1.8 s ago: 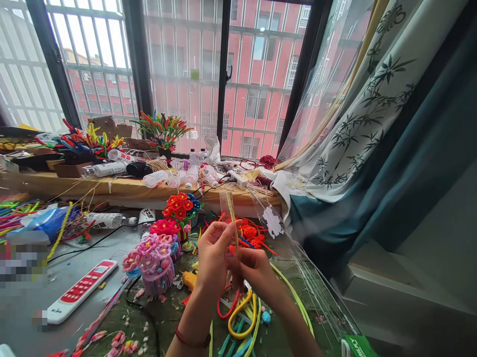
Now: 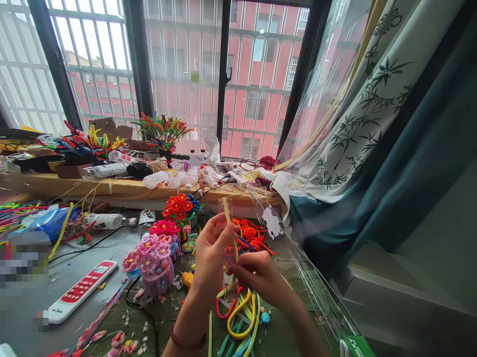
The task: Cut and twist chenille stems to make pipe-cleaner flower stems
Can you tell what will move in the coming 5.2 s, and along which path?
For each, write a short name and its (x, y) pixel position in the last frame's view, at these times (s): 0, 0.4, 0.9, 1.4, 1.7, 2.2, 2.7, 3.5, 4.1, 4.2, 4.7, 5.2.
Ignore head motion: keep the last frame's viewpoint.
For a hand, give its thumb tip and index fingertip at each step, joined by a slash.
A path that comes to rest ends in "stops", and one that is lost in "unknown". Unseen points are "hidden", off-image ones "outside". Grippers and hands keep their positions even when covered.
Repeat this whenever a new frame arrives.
clear plastic ruler: (228, 246) (222, 256) (218, 257) (217, 258) (217, 259) (212, 257) (209, 259) (221, 263) stops
long yellow-green pipe cleaner: (234, 283) (223, 291) (221, 297) (220, 299) (220, 302) (220, 306) (219, 307) (216, 298) (220, 297) (221, 296) (226, 294) (227, 294)
left hand: (234, 225)/(229, 218) (225, 221)/(223, 221) (222, 221)/(223, 221) (221, 220)/(221, 222) (221, 221)/(221, 223) (211, 219)/(211, 221) (207, 220)/(207, 221) (227, 222)/(229, 226) (228, 223)/(231, 226) (229, 224)/(232, 227) (229, 224)/(232, 228) (234, 226)/(234, 229)
right hand: (229, 268)/(231, 283) (222, 276)/(226, 293) (221, 289)/(224, 297) (219, 294)/(225, 303) (218, 292)/(222, 305) (217, 290)/(222, 309) (218, 290)/(220, 310) (226, 260)/(227, 270) (227, 259)/(228, 271) (227, 259)/(229, 272) stops

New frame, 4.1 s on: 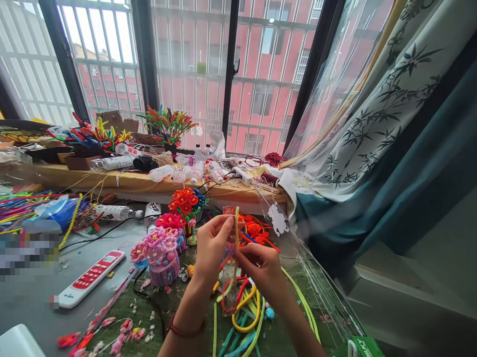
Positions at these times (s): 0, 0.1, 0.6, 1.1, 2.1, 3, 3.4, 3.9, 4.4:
long yellow-green pipe cleaner: (227, 291) (228, 290) (233, 289) (234, 288) (235, 287) (235, 287) (232, 290) (233, 295) (238, 292)
left hand: (236, 218)/(239, 221) (237, 219)/(240, 222) (237, 218)/(239, 223) (242, 220)/(242, 224) (248, 225)/(244, 225) (247, 224)/(242, 224) (243, 222)/(238, 222) (234, 219)/(230, 219) (231, 217)/(227, 217)
right hand: (234, 254)/(235, 265) (234, 254)/(235, 267) (233, 257)/(236, 268) (236, 255)/(238, 268) (236, 260)/(242, 274) (235, 259)/(243, 278) (233, 266)/(232, 277) (232, 271)/(232, 285) (229, 275)/(236, 291)

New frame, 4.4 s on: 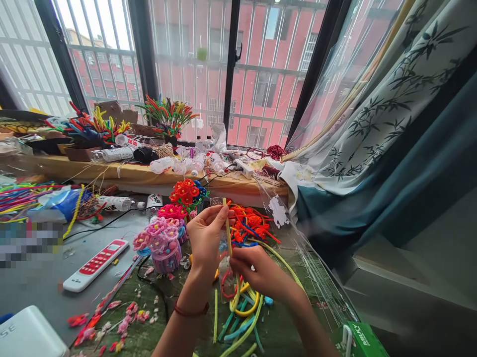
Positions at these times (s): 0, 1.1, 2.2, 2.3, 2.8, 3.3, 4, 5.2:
clear plastic ruler: (223, 248) (217, 246) (214, 238) (214, 238) (214, 237) hidden hidden hidden
long yellow-green pipe cleaner: (237, 280) (238, 277) (249, 266) (253, 263) (283, 247) (284, 237) (269, 231) (293, 239)
red and yellow scissors: (241, 285) (241, 285) (241, 285) (241, 285) (241, 285) (241, 285) (241, 285) (233, 253)
left hand: (231, 208)/(227, 208) (214, 204)/(211, 205) (207, 202)/(203, 203) (207, 203)/(202, 202) (220, 201)/(224, 205) (257, 241)/(254, 247) (251, 218)/(254, 222) (239, 259)/(234, 261)
right hand: (229, 263)/(236, 279) (230, 263)/(240, 275) (239, 249)/(244, 265) (244, 242)/(246, 257) (268, 228)/(266, 240) (272, 224)/(268, 235) (262, 227)/(259, 240) (283, 221)/(277, 232)

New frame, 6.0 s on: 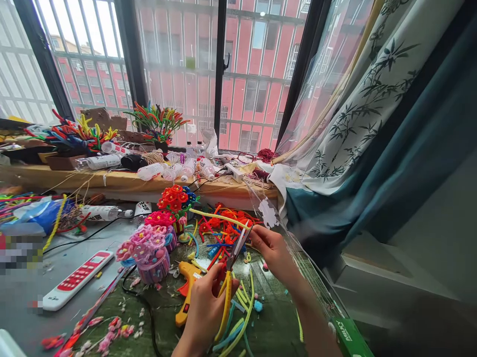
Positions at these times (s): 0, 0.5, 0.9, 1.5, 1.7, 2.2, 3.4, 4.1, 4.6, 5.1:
long yellow-green pipe cleaner: (262, 236) (257, 239) (257, 239) (256, 242) (255, 244) hidden hidden (293, 291) stops
red and yellow scissors: (228, 268) (228, 268) (227, 270) (231, 272) (232, 274) (206, 272) (194, 241) (208, 234) (234, 260) (237, 264)
short yellow-green pipe cleaner piece: hidden hidden hidden hidden hidden (223, 264) (227, 240) (240, 229) (254, 223) (256, 224)
left hand: (239, 280)/(232, 278) (240, 282)/(232, 284) (239, 283)/(231, 286) (233, 280)/(232, 298) (235, 281)/(232, 304) (215, 268)/(218, 285) (227, 240)/(221, 242) (232, 231)/(225, 241) (242, 257)/(238, 267) (246, 261)/(242, 277)
right hand: (250, 233)/(249, 246) (247, 235)/(255, 253) (244, 236)/(250, 254) (242, 239)/(252, 258) (245, 239)/(252, 258) (245, 243)/(239, 247) (237, 246)/(233, 252) (244, 230)/(245, 232) (259, 225)/(262, 229) (261, 224)/(262, 231)

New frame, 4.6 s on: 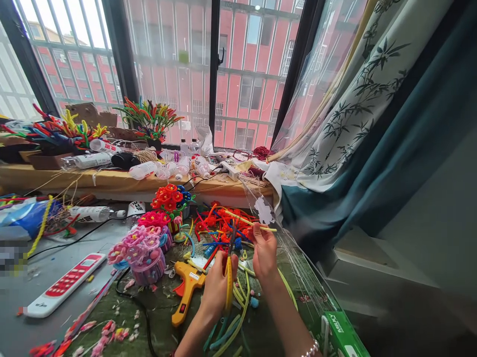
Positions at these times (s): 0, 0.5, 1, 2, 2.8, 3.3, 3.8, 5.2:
red and yellow scissors: (230, 260) (232, 264) (231, 264) (231, 264) (231, 265) (231, 265) (229, 263) (211, 229)
short yellow-green pipe cleaner piece: (250, 222) (251, 223) (256, 224) (243, 228) (241, 228) (241, 229) (254, 228) hidden
left hand: (237, 256)/(233, 267) (242, 260)/(237, 276) (242, 262)/(237, 279) (241, 260)/(234, 281) (242, 260)/(235, 282) (245, 264)/(236, 286) (240, 259)/(233, 280) (229, 227)/(221, 233)
right hand: (254, 224)/(257, 228) (256, 223)/(257, 229) (260, 223)/(261, 229) (247, 226)/(250, 232) (246, 228)/(248, 232) (244, 228)/(247, 232) (248, 224)/(246, 231) (229, 233)/(229, 238)

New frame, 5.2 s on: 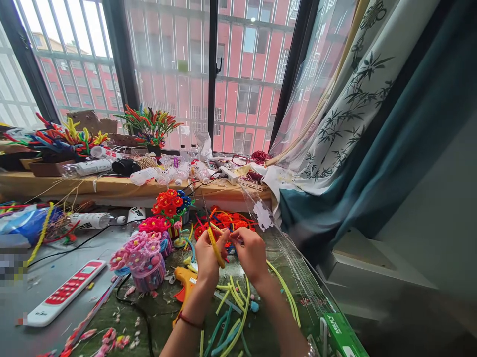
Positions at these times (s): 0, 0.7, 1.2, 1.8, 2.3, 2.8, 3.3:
red and yellow scissors: (212, 234) (195, 239) (196, 242) (208, 251) (217, 259) (221, 262) (222, 262)
short yellow-green pipe cleaner piece: (228, 234) (221, 237) (218, 239) (238, 225) (241, 224) (237, 225) (237, 226)
left hand: (230, 231)/(221, 237) (216, 232)/(208, 238) (214, 238)/(208, 244) unknown
right hand: (229, 237)/(229, 242) (225, 236)/(224, 235) (223, 238)/(224, 238) (240, 229)/(242, 230) (245, 225)/(245, 227) (241, 227)/(242, 229) (240, 228)/(241, 229)

